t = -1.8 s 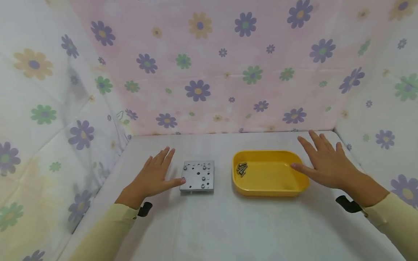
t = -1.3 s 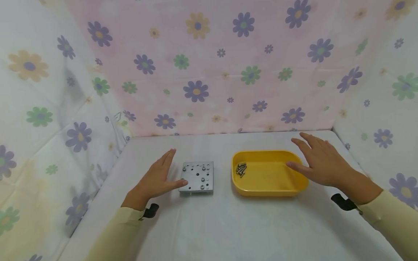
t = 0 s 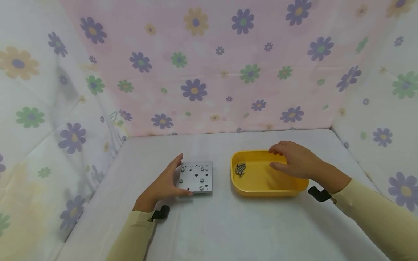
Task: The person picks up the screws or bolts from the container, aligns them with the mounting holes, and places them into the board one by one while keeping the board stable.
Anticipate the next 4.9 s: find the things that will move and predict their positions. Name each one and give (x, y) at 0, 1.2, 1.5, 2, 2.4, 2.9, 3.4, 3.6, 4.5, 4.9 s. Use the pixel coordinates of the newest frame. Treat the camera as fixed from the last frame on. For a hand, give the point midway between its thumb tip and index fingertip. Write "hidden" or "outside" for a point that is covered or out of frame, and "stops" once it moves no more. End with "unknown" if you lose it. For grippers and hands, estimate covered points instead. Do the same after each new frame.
right hand: (265, 160) (251, 160) (249, 160) (243, 159) (241, 160) (238, 162) (236, 165) (235, 165) (235, 168) (236, 170)

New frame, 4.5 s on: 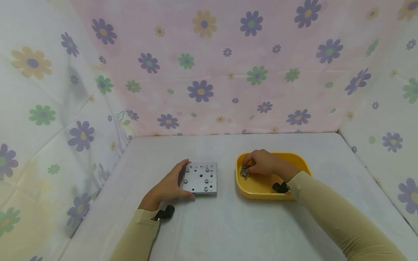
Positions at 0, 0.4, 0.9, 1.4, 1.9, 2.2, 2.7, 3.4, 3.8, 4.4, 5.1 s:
small silver screw: hidden hidden (246, 170) (245, 167) (245, 160) (244, 157) (239, 157) (227, 164) (221, 171) (216, 176) (211, 182)
right hand: (240, 170) (241, 171) (242, 171) (241, 167) (240, 159) (239, 156) (235, 156) (223, 163) (216, 170) (211, 174) (206, 179)

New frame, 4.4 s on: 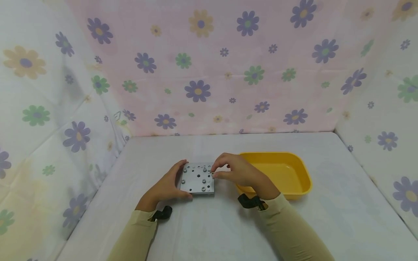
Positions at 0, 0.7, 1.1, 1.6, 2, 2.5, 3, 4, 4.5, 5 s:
small silver screw: (213, 175) (209, 182) stops
right hand: (208, 174) (203, 179) (202, 181) stops

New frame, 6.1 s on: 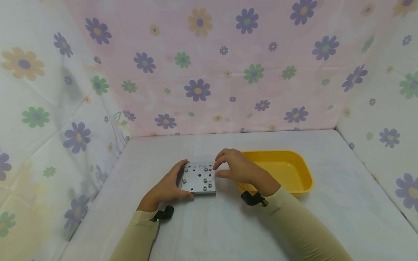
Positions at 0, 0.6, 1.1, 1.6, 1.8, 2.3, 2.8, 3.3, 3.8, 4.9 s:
right hand: (211, 173) (221, 167) (230, 165) (235, 162) (238, 162) (242, 164) (241, 167) (239, 172) (238, 175) (239, 178)

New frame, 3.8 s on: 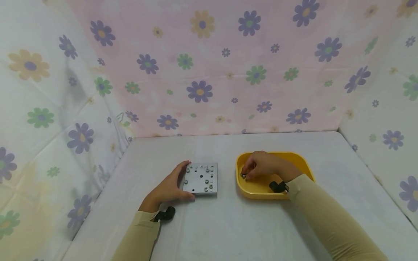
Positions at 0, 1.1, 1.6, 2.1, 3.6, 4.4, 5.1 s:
small silver screw: hidden (247, 177) (246, 176) (245, 174) (240, 162) (227, 156) (215, 158)
right hand: (240, 177) (241, 179) (242, 178) (242, 173) (234, 160) (222, 154) (211, 157)

